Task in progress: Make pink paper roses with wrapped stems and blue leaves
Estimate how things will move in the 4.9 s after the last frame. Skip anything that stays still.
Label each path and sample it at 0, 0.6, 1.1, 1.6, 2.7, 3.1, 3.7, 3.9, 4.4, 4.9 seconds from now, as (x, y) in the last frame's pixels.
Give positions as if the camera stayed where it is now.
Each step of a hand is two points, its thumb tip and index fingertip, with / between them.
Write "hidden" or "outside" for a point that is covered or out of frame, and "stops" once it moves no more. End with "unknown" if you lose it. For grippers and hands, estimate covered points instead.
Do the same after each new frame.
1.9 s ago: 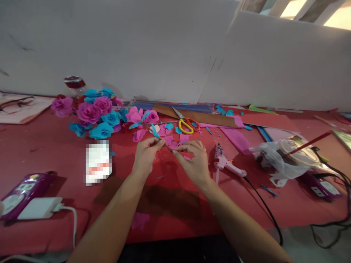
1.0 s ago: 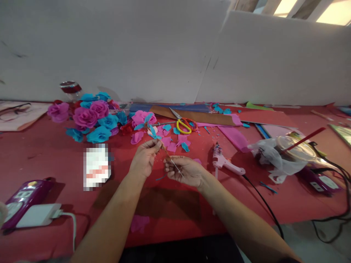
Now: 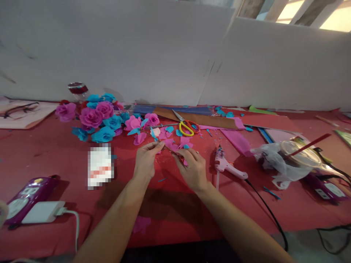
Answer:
pink paper rose with wrapped stem and blue leaves: (133, 125) (134, 119) (145, 117) (151, 119) (137, 114) (136, 114) (145, 116) (148, 116) (144, 117) (142, 116)
right hand: (177, 156)/(174, 154) (176, 154)/(179, 157) (174, 159)/(175, 159) (173, 164)/(172, 163) (186, 140)/(186, 139) (178, 147)/(179, 140) (176, 152)/(177, 144) (177, 150)/(177, 144) (179, 148)/(177, 145) (180, 146)/(180, 143)

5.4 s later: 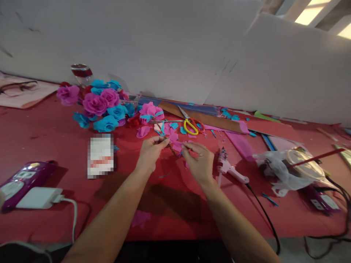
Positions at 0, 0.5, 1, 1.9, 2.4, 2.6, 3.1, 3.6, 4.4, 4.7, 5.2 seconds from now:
pink paper rose with wrapped stem and blue leaves: (149, 111) (144, 113) (151, 110) (156, 109) (158, 107) (159, 107) (155, 107) (151, 109) (152, 109) (154, 110) (154, 112)
left hand: (171, 139)/(170, 142) (171, 139)/(168, 141) (173, 142)/(172, 144) (174, 143)/(172, 145) (175, 143)/(173, 144) (177, 144)/(174, 144) (172, 140)/(169, 141) stops
right hand: (184, 146)/(180, 144) (172, 154)/(170, 150) (175, 153)/(171, 150) (172, 154)/(169, 154) (174, 153)/(171, 158) (175, 153)/(175, 161) (172, 157)/(173, 152) (179, 149)/(178, 152) (176, 150)/(176, 153) (178, 150)/(179, 152) (179, 155)/(174, 150)

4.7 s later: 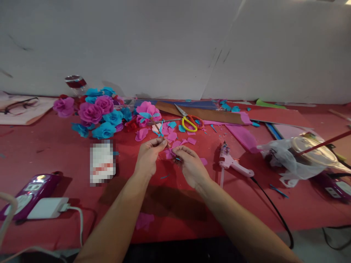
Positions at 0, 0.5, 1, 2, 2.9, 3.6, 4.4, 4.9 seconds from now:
pink paper rose with wrapped stem and blue leaves: (146, 112) (147, 114) (153, 115) (143, 112) (147, 111) (146, 111) (163, 110) (168, 152)
left hand: (169, 141)/(168, 143) (168, 140)/(164, 139) (167, 140)/(164, 142) (164, 138)/(161, 139) (172, 142)/(170, 145) (172, 142)/(169, 143) (172, 146)/(175, 144) (169, 150)/(168, 151)
right hand: (175, 150)/(176, 152) (178, 154)/(172, 150) (172, 153)/(167, 153) (190, 149)/(179, 143) (173, 152)/(169, 157) (174, 152)/(169, 153) (171, 153)/(167, 159) (175, 150)/(171, 156)

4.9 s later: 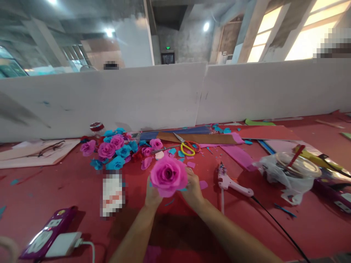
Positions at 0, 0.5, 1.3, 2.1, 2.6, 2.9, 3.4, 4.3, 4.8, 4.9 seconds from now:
pink paper rose with wrapped stem and blue leaves: (168, 176) (168, 172) (147, 141) (152, 137) (141, 139) (168, 136) (189, 145) (185, 140) stops
left hand: (169, 174)/(169, 176) (172, 173)/(168, 171) (168, 166)/(167, 166) (171, 169)/(168, 169) (161, 164)/(162, 165) (166, 165)/(167, 167) (177, 172)/(178, 175) (179, 171)/(177, 174) (180, 173)/(179, 170) (180, 174)/(180, 170)
right hand: (174, 174)/(172, 180) (176, 173)/(178, 184) (170, 178)/(167, 177) (172, 177)/(171, 182) (176, 175)/(171, 175) (183, 165)/(182, 169) (190, 158)/(186, 163) (187, 163)/(185, 163) (181, 168)/(179, 165) (181, 168)/(179, 165)

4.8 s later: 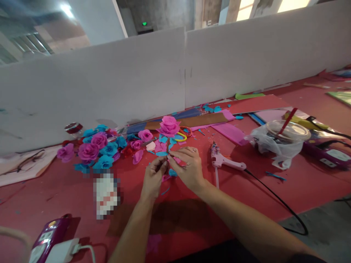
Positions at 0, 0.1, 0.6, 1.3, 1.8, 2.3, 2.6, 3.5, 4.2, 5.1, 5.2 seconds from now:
pink paper rose with wrapped stem and blue leaves: (169, 127) (172, 128) (174, 127) (172, 131) (176, 129) (163, 133) (163, 133) (180, 141) (131, 125) (126, 144) (125, 144)
scissors with yellow and red handles: (180, 134) (180, 134) (180, 134) (180, 134) (180, 134) (180, 134) (180, 134) hidden (173, 132) (173, 127) (174, 124)
left hand: (169, 162)/(169, 159) (170, 163)/(170, 159) (170, 163)/(170, 159) (168, 162)/(169, 160) (166, 162)/(165, 157) (161, 162)/(157, 156) (145, 163)/(145, 156) (166, 162)/(167, 162) (145, 155)/(146, 155) (133, 157)/(134, 155) (133, 157)/(134, 155)
right hand: (170, 157)/(166, 154) (169, 157)/(168, 154) (171, 157)/(169, 155) (170, 157)/(166, 158) (170, 158)/(169, 157) (167, 162)/(166, 161) (165, 164)/(165, 163) (167, 162)/(165, 164) (175, 140)/(177, 136) (172, 130)/(174, 123) (168, 128)/(171, 126)

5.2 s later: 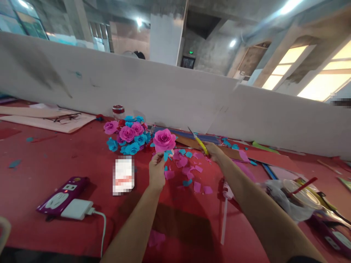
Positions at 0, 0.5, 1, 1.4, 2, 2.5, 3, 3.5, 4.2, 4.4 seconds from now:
pink paper rose with wrapped stem and blue leaves: (165, 142) (171, 139) (178, 142) (179, 142) (179, 142) (178, 143) (177, 141) (178, 141) stops
scissors with yellow and red handles: (200, 143) (204, 196) (202, 198) (202, 198) (205, 197) (205, 197) (208, 195) (206, 201) (205, 198) (205, 197)
left hand: (167, 155)/(166, 154) (173, 158)/(169, 156) (175, 159)/(173, 157) (176, 160)/(173, 157) stops
right hand: (197, 144)/(198, 144) (203, 197)/(194, 198) (201, 205)/(191, 195) (202, 204)/(192, 193) (203, 203)/(193, 198) (200, 206)/(194, 202) (206, 200)/(197, 192) (204, 201)/(194, 206) stops

